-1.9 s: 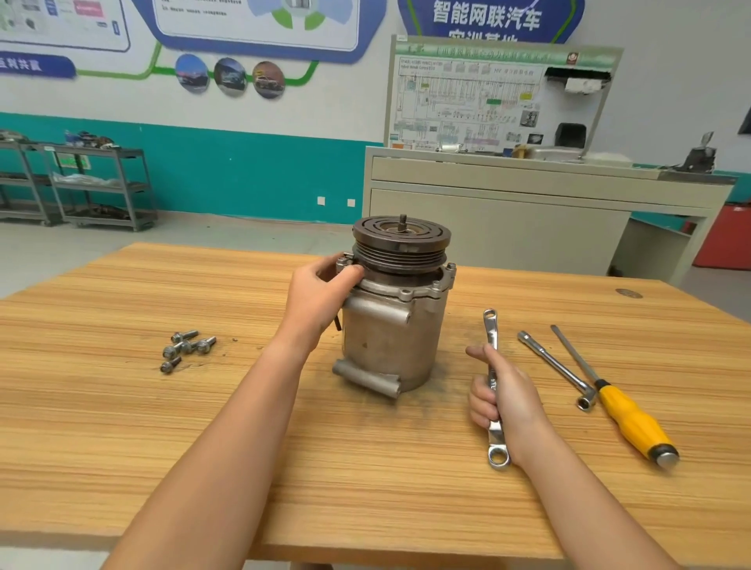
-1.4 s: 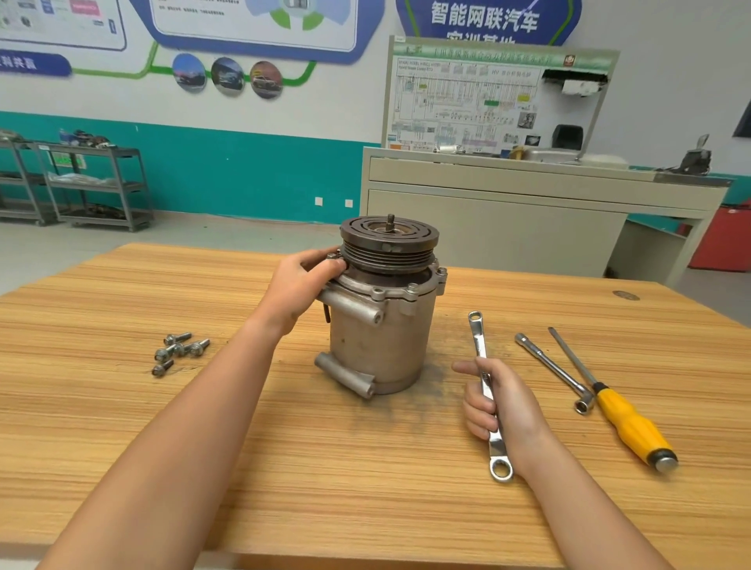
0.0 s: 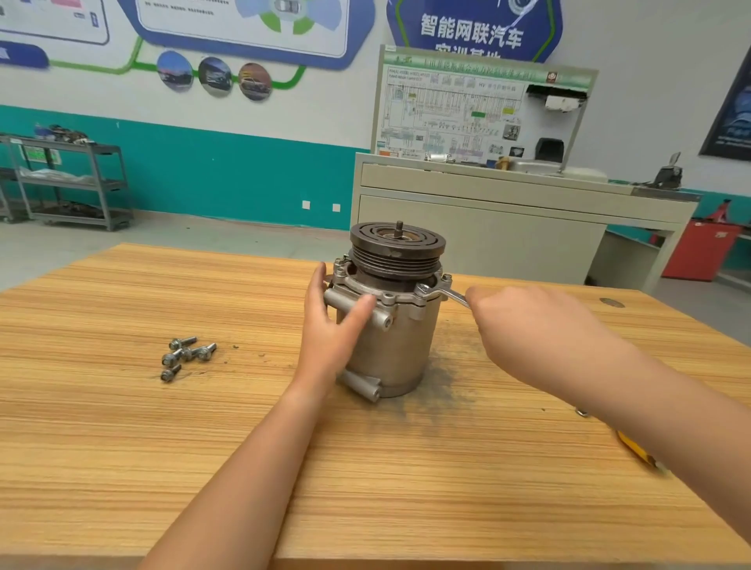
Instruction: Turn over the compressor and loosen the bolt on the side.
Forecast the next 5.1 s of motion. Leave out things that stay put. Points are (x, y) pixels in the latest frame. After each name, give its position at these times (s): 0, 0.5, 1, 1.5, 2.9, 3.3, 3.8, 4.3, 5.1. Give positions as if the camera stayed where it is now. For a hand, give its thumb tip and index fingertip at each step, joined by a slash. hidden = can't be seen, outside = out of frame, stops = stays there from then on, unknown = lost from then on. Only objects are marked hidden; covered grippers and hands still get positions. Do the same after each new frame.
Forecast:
silver offset ring wrench: (499, 313) (509, 300) (497, 277) (542, 245) (484, 270) (511, 302) (501, 323) (508, 283) (505, 315)
left hand: (372, 289)/(322, 258) (401, 311)/(333, 257) stops
right hand: (498, 307)/(472, 300) (495, 299)/(474, 293) (499, 282)/(470, 264) (527, 248)/(513, 234) (502, 282)/(487, 273) (497, 300)/(484, 271) (488, 319)/(463, 265) (504, 280)/(484, 276) (495, 312)/(476, 305)

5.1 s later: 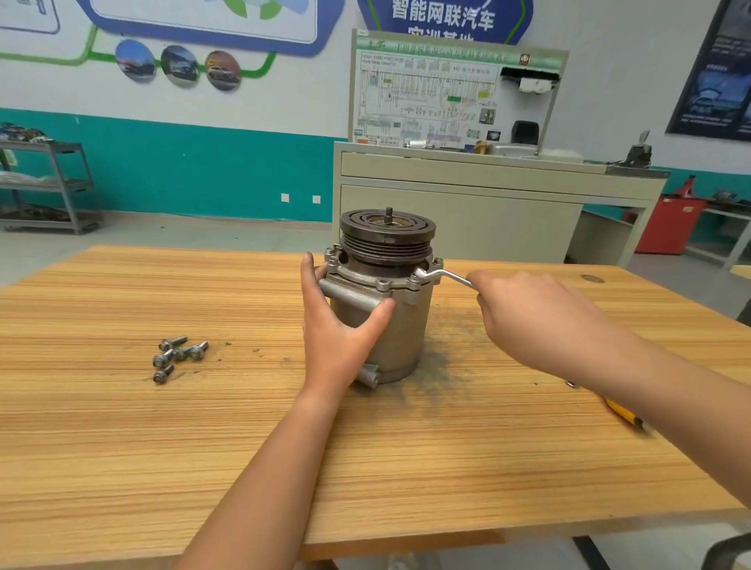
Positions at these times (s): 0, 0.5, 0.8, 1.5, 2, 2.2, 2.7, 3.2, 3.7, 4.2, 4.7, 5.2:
silver offset ring wrench: (499, 294) (497, 293) (477, 253) (507, 295) (505, 301) (505, 303) (511, 278) (464, 245) (507, 287) (508, 296) (501, 265) (501, 232)
left hand: (394, 301)/(310, 246) (392, 300)/(311, 250) (392, 301)/(312, 250) (394, 302)/(315, 251) (394, 303)/(319, 252) (393, 307)/(323, 254) (393, 308)/(327, 253) (394, 307)/(324, 247) (390, 308)/(323, 250) stops
right hand: (489, 292)/(469, 286) (474, 290)/(460, 266) (499, 260)/(469, 252) (498, 293)/(466, 287) (482, 297)/(451, 248) (451, 304)/(453, 264) (465, 279)/(461, 265) (472, 251)/(443, 240) (495, 284)/(479, 268) (508, 294)/(478, 266) (496, 266)/(464, 240) (491, 243)/(489, 237)

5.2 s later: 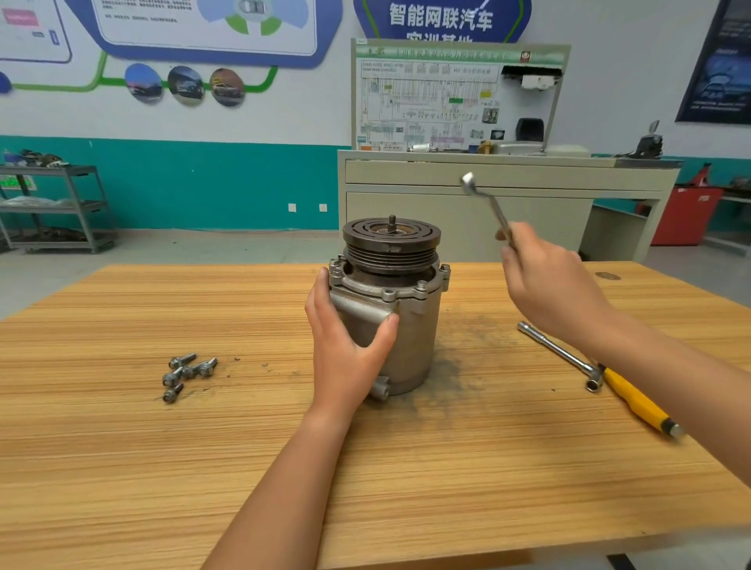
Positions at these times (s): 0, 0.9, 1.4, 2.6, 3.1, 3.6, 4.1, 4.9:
silver offset ring wrench: (508, 235) (517, 294) (504, 300) (509, 240) (514, 300) (512, 267) (502, 233) (520, 280)
right hand: (498, 247)/(496, 241) (513, 296)/(485, 298) (499, 300)/(467, 262) (493, 249)/(487, 235) (495, 296)/(468, 265) (492, 263)/(470, 254) (487, 239)/(487, 237) (487, 281)/(473, 282)

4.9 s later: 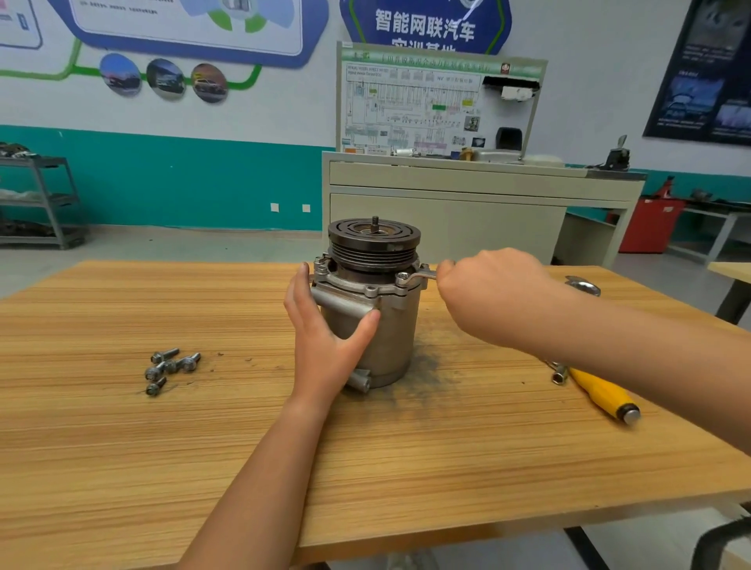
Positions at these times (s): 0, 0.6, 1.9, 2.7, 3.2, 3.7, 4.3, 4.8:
silver offset ring wrench: (490, 279) (492, 270) (475, 301) (490, 288) (492, 272) (487, 263) (471, 278) (483, 293)
right hand: (461, 279)/(448, 280) (450, 273)/(452, 278) (469, 298)/(446, 276) (474, 285)/(446, 267) (473, 270)/(445, 260) (467, 260)/(448, 256) (454, 276)/(448, 269) (457, 288)/(438, 278)

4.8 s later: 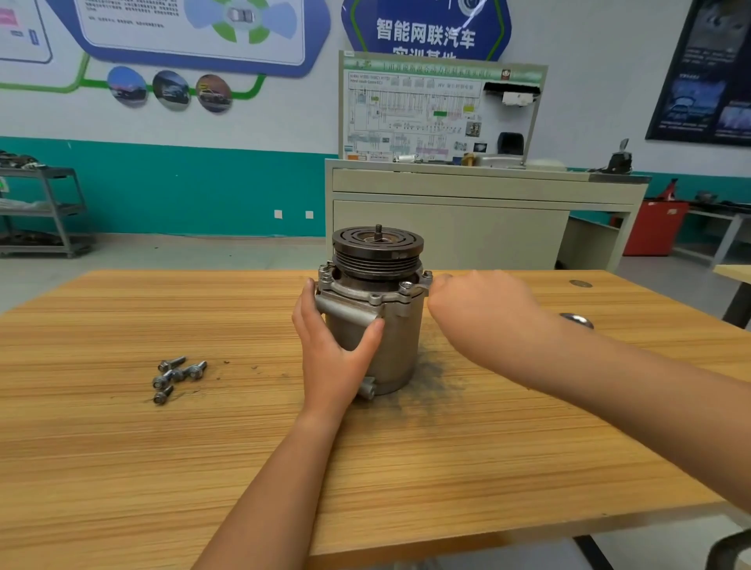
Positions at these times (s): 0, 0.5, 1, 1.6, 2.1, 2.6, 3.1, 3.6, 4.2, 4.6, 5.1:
silver offset ring wrench: (487, 300) (460, 265) (479, 294) (498, 277) (441, 263) (483, 298) (492, 299) (479, 265) (458, 253) (482, 296) (484, 301)
right hand: (461, 295)/(442, 285) (463, 272)/(445, 266) (461, 289)/(451, 277) (457, 287)/(455, 283) (453, 267)/(429, 257) (466, 288)/(464, 289) (458, 300)/(458, 296) (466, 268)/(454, 267) (444, 259)/(439, 259) (475, 290)/(460, 288) (457, 309)/(446, 278)

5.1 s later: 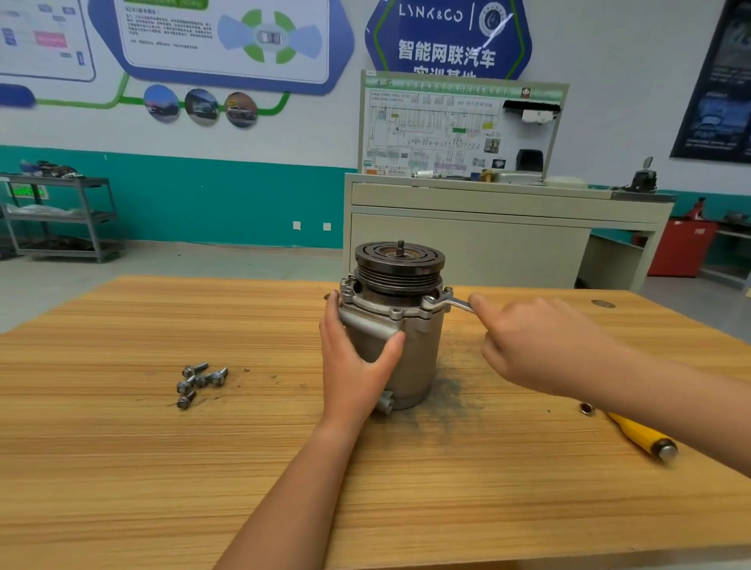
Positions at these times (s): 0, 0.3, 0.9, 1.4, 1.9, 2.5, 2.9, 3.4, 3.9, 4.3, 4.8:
silver offset ring wrench: (505, 319) (510, 287) (501, 259) (499, 322) (498, 344) (517, 311) (518, 300) (490, 266) (519, 315) (514, 319) (458, 276)
right hand: (477, 326)/(466, 295) (493, 290)/(461, 279) (487, 266)/(480, 250) (490, 310)/(471, 300) (481, 349)/(477, 306) (488, 309)/(470, 298) (486, 297)/(474, 288) (478, 259)/(472, 250) (502, 304)/(472, 292) (475, 314)/(459, 278) (469, 281)/(449, 276)

